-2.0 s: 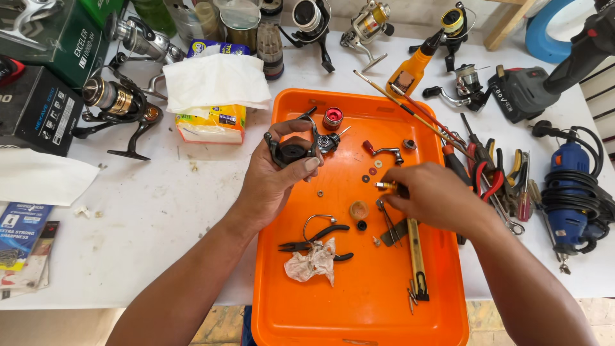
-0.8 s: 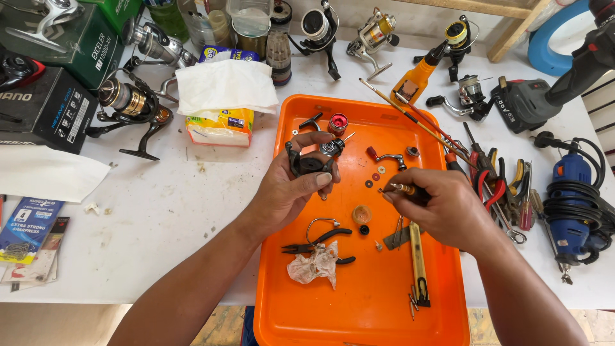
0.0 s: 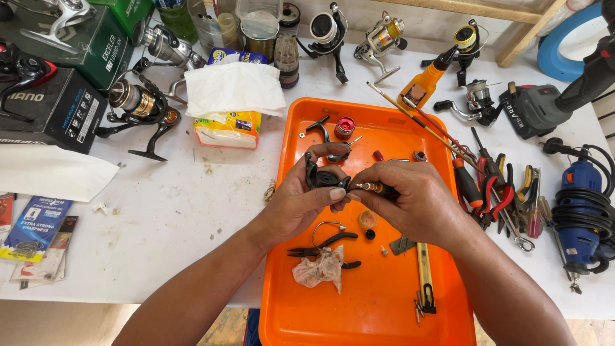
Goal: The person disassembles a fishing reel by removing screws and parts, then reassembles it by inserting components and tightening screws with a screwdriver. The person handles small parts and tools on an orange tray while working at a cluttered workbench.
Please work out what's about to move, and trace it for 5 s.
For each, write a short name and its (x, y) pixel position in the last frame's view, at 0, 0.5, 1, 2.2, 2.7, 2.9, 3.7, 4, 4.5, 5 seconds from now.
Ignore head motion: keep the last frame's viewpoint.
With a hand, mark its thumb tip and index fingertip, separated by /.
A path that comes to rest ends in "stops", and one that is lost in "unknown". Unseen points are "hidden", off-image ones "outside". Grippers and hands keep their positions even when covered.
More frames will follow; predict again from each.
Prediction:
black reel rotor: (327, 178) (328, 180) (328, 181) (312, 169) (313, 170) (311, 170) (312, 171) (311, 171) (313, 170) (318, 175)
small black and gold screwdriver: (381, 189) (386, 184) (386, 175) (374, 188) stops
left hand: (340, 192)/(343, 149) (345, 196)/(346, 154) (349, 198)/(347, 167) (331, 180)/(326, 147) (332, 181)/(324, 148) (333, 183)/(323, 147) (337, 183)/(321, 151) (337, 184)/(321, 152) (336, 180)/(321, 150) (339, 188)/(329, 152)
right hand: (355, 192)/(355, 183) (355, 190)/(356, 182) (359, 188)/(375, 171) (366, 187)/(360, 176) (366, 195)/(358, 180) (367, 191)/(358, 179) (364, 193)/(361, 179) (361, 200)/(364, 173) (360, 190)/(356, 172) (362, 191)/(351, 189)

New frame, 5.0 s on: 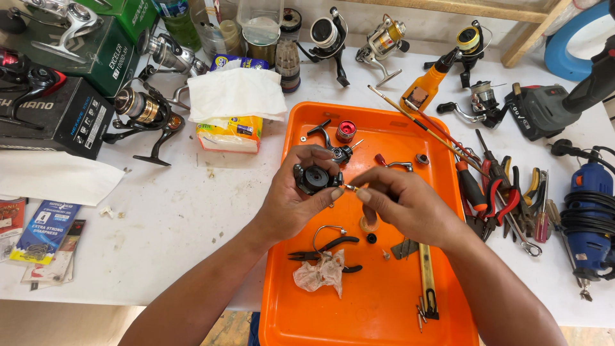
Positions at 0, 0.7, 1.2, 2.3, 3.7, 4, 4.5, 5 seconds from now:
right hand: (360, 194)/(349, 192) (359, 196)/(363, 181) (361, 203)/(366, 182) (363, 188)/(354, 182) stops

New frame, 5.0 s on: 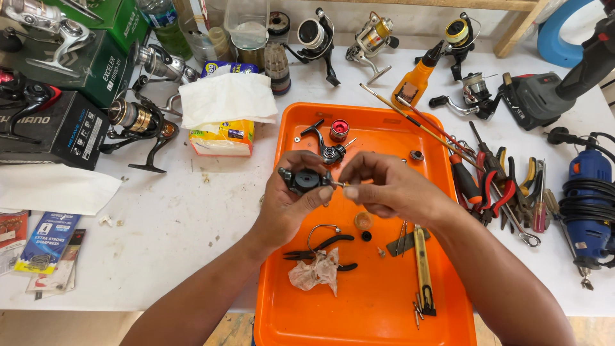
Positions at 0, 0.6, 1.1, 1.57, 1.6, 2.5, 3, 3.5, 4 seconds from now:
right hand: (345, 191)/(343, 182) (348, 183)/(353, 196) (344, 188)/(337, 181) (344, 190)/(340, 179) (344, 186)/(339, 178) (348, 186)/(344, 182) (350, 201)/(348, 180) (348, 190)/(349, 201) (351, 184)/(345, 181)

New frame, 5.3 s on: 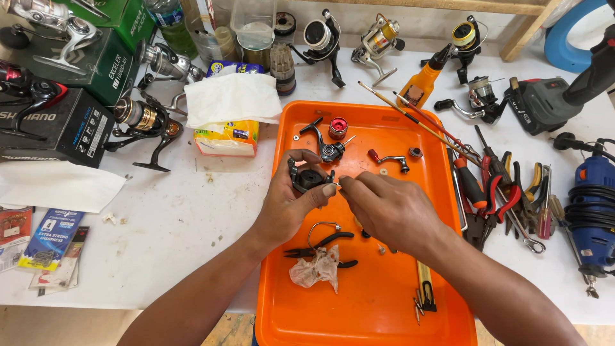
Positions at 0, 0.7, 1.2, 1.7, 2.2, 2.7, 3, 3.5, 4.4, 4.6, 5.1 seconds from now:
black reel rotor: (309, 179) (308, 176) (296, 173) (305, 177) (293, 169) (293, 179) (293, 184) (310, 194) (318, 199) stops
small black and gold screwdriver: (357, 192) (361, 194) (367, 194) (349, 206) stops
curved silver bail wire: (319, 224) (319, 224) (319, 224) (319, 224) (333, 225) (351, 225) (360, 205) (364, 193) (368, 194) (367, 195) (358, 201)
left hand: (329, 189)/(317, 163) (330, 189)/(314, 157) (322, 185)/(298, 150) (330, 193)/(301, 152) (311, 181)/(283, 151) (313, 195)/(305, 161) (299, 193)/(307, 178) (315, 203)/(322, 197) (324, 213)/(330, 204) (329, 215)/(331, 200) (324, 218)/(333, 186)
right hand: (350, 191)/(342, 186) (347, 200)/(341, 193) (362, 190)/(360, 175) (361, 196)/(359, 182) (312, 231)/(302, 237) (346, 228)/(341, 228) (361, 212)/(376, 209) (352, 203)/(370, 209) (361, 207)/(371, 212) (361, 207)/(368, 211) (355, 218)/(362, 218)

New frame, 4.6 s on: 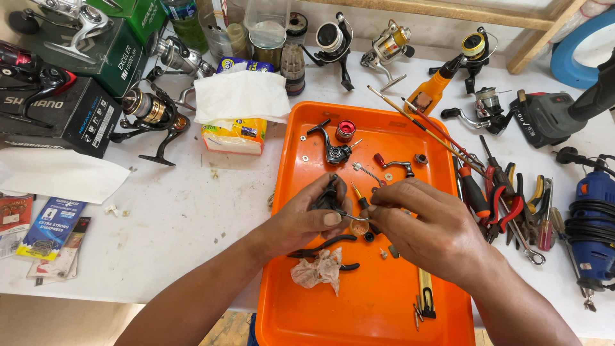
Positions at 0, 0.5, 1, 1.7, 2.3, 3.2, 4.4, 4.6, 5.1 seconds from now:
black reel rotor: (329, 200) (332, 203) (330, 205) (337, 241) (346, 224) (342, 202) (303, 192) (307, 196) (323, 210)
curved silver bail wire: (377, 199) (368, 204) (363, 209) (344, 283) (316, 231) (321, 195) (297, 166) (300, 170) (318, 184)
left hand: (340, 217)/(340, 202) (336, 220)/(344, 188) (337, 230)/(349, 185) (325, 256)/(363, 231) (324, 181)/(356, 192) (352, 220)/(342, 194) (290, 161)/(307, 163) (298, 164)/(313, 167) (324, 188)/(334, 184)
right hand: (373, 211)/(380, 215) (366, 222)/(372, 222) (356, 238)/(363, 227) (382, 233)/(358, 227) (372, 217)/(361, 214) (363, 205)/(362, 202) (377, 179)/(373, 169) (390, 188)/(387, 183) (392, 200)/(392, 195)

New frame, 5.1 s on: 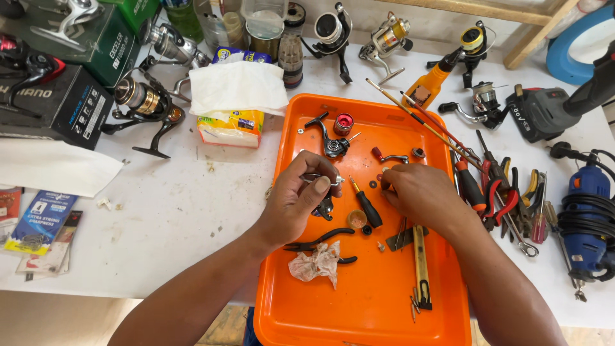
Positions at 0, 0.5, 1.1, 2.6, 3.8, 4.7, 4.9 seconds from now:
black reel rotor: (322, 204) (342, 211) (344, 214) stops
curved silver bail wire: (317, 177) (341, 211) (344, 223) (341, 219) stops
tiny metal line roller part: (384, 190) (387, 202) (377, 206) (369, 216) stops
left hand: (323, 181)/(333, 177) (361, 213)/(357, 203) (367, 229)/(364, 214) (356, 223)/(360, 216) (353, 228)/(358, 219) (350, 224)/(360, 218) (350, 223)/(360, 217)
right hand: (389, 194)/(389, 189) (385, 205)/(385, 199) (377, 211)/(377, 202) (364, 222)/(366, 216) (370, 217)/(366, 211) (370, 215)/(367, 211) (373, 213)/(366, 211)

